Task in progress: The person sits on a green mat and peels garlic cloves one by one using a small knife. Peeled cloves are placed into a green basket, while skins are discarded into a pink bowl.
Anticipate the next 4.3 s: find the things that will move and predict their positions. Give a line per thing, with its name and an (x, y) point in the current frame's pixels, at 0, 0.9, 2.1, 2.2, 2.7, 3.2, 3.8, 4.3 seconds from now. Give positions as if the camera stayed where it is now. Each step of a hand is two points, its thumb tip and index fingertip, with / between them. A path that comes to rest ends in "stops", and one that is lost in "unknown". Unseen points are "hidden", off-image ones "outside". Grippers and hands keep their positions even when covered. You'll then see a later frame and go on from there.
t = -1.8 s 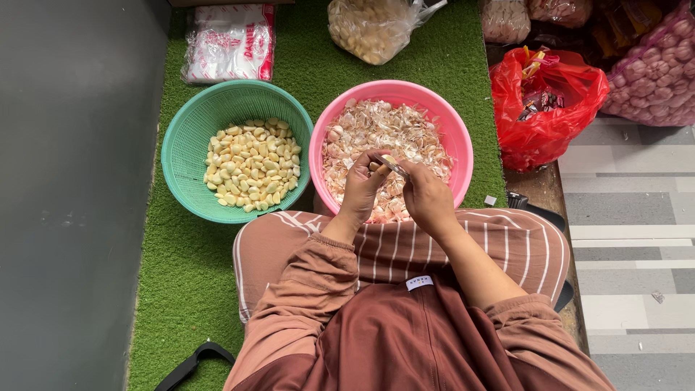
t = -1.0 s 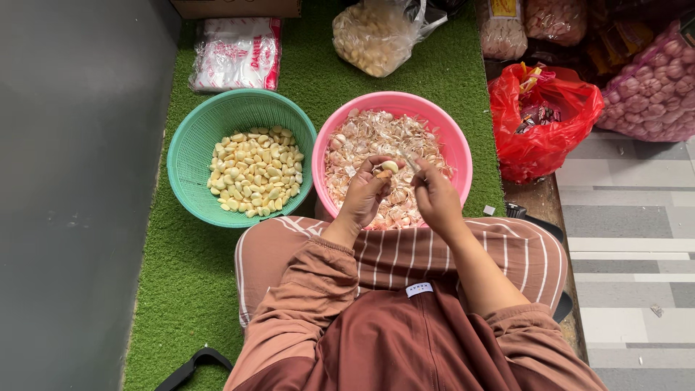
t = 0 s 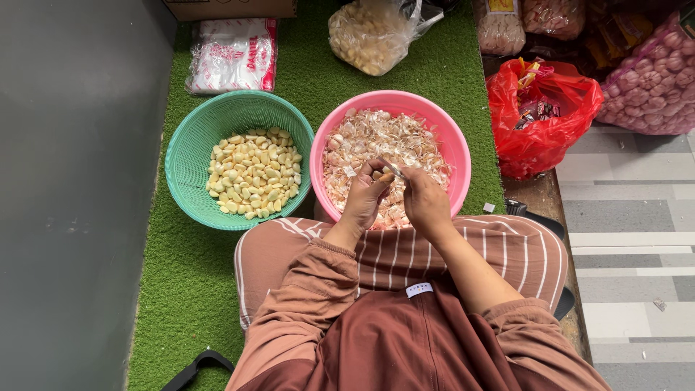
small knife: (401, 174) (398, 172) (398, 166) (398, 167) (420, 159) (407, 171) (392, 174) (402, 170)
left hand: (391, 174)/(385, 166) (389, 172)/(385, 162) (388, 172)/(397, 163) (393, 173)/(398, 165) (397, 178)/(398, 166) (389, 170)/(392, 157) (389, 181)/(392, 166) (396, 172)/(400, 166)
right hand: (408, 186)/(404, 170) (406, 186)/(402, 166) (412, 181)/(405, 165) (411, 181)/(407, 166) (419, 174)/(417, 164) (411, 184)/(407, 164) (404, 190)/(399, 166) (406, 183)/(406, 164)

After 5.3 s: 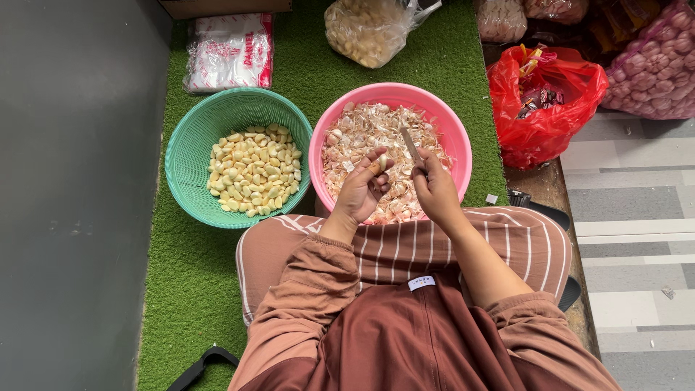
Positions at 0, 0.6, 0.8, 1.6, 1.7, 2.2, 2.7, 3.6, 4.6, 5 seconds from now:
small knife: (415, 154) (415, 157) (413, 160) (402, 166) (401, 165) (402, 162) (404, 162) (402, 162) stops
garlic clove: hidden hidden hidden (376, 155) (380, 158) (395, 166) (396, 169) (396, 165) (393, 164) (391, 164)
left hand: (378, 161)/(384, 149) (233, 139)/(243, 129) (257, 131)/(268, 122) (375, 153)/(372, 144) (380, 155)/(378, 148) (395, 169)/(391, 166) (391, 174)/(389, 171) (399, 170)/(400, 158) (394, 170)/(394, 161) (392, 169)/(390, 161)
right hand: (417, 173)/(416, 150) (419, 174)/(419, 151) (416, 176)/(417, 152) (406, 184)/(406, 158) (406, 183)/(405, 158) (405, 178)/(402, 171) (402, 181)/(404, 173) (404, 178)/(405, 169) (404, 178)/(403, 162) (404, 184)/(402, 161)

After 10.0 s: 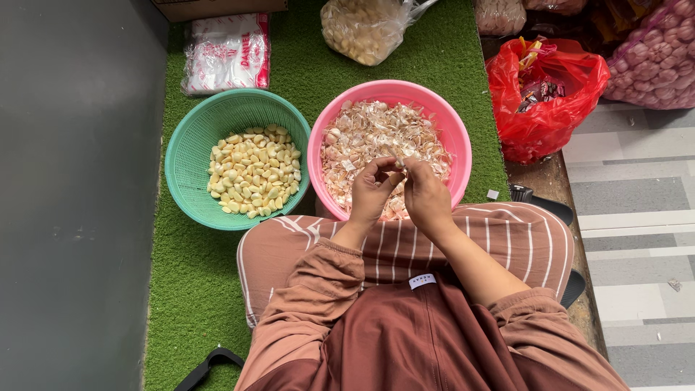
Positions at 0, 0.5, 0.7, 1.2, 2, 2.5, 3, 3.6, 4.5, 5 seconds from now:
small knife: (405, 168) (412, 159) (415, 156) (395, 165) (408, 173) (391, 174) (400, 167) (406, 164) (408, 160) (411, 160)
garlic clove: (399, 164) (394, 169) (391, 166) (391, 167) (382, 161) (378, 169) (389, 168) (391, 164) stops
left hand: (399, 175)/(396, 161) (396, 175)/(396, 161) (394, 174)/(393, 160) (394, 174)/(391, 165) (385, 167)/(381, 159) (384, 170)/(386, 166) (389, 172)/(392, 166) (389, 172)/(390, 157) stops
right hand: (408, 179)/(406, 162) (423, 167)/(422, 155) (417, 175)/(415, 148) (406, 184)/(401, 165) (407, 183)/(405, 157) (403, 184)/(398, 167) (405, 182)/(399, 168) (410, 180)/(403, 158) (411, 176)/(412, 156) (412, 173)/(410, 160)

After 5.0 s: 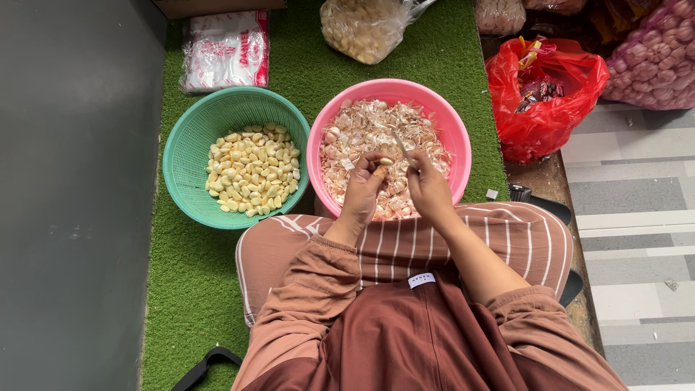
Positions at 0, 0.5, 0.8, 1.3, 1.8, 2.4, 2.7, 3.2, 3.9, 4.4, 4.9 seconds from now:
small knife: (409, 159) (410, 157) (410, 161) (415, 153) (411, 159) (403, 163) (404, 162) (409, 159) (404, 163) (397, 170) (399, 165)
garlic clove: hidden hidden hidden hidden (387, 162) (397, 168) (400, 173) (400, 166) (389, 163) stops
left hand: (386, 166)/(385, 156) (269, 135)/(267, 132) (261, 137)/(248, 136) (378, 166)/(372, 143) (388, 163)/(386, 153) (396, 169)/(395, 165) (398, 175)/(399, 167) (397, 176)/(399, 160) (386, 164)/(391, 159) (388, 162)/(394, 159) (394, 167)/(394, 159)
right hand: (410, 171)/(408, 158) (413, 171)/(414, 168) (409, 178)/(412, 171) (417, 169)/(417, 155) (404, 174)/(406, 167) (409, 180)/(407, 169) (407, 181)/(408, 172) (407, 175)/(406, 167) (408, 181)/(402, 156) (401, 183)/(398, 166) (405, 177)/(405, 161)

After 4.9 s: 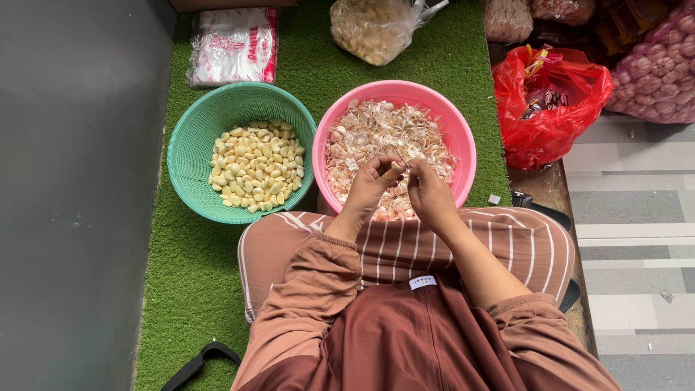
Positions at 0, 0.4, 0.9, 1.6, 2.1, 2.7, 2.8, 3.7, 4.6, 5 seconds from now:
small knife: (405, 165) (400, 170) (405, 163) (401, 166) (422, 154) (411, 163) (411, 169) (415, 154) (413, 166) (411, 168)
left hand: (400, 168)/(401, 160) (399, 170)/(397, 165) (396, 169)/(397, 158) (397, 172)/(396, 165) (389, 169)/(391, 158) (397, 172)/(395, 163) (398, 175)/(396, 167) (395, 168)/(393, 160) (381, 164)/(383, 151) (397, 171)/(390, 160)
right hand: (410, 178)/(411, 162) (407, 186)/(404, 166) (410, 183)/(410, 163) (410, 183)/(408, 165) (424, 171)/(423, 157) (415, 180)/(414, 164) (413, 185)/(409, 162) (421, 176)/(419, 154) (413, 176)/(413, 163) (413, 180)/(408, 160)

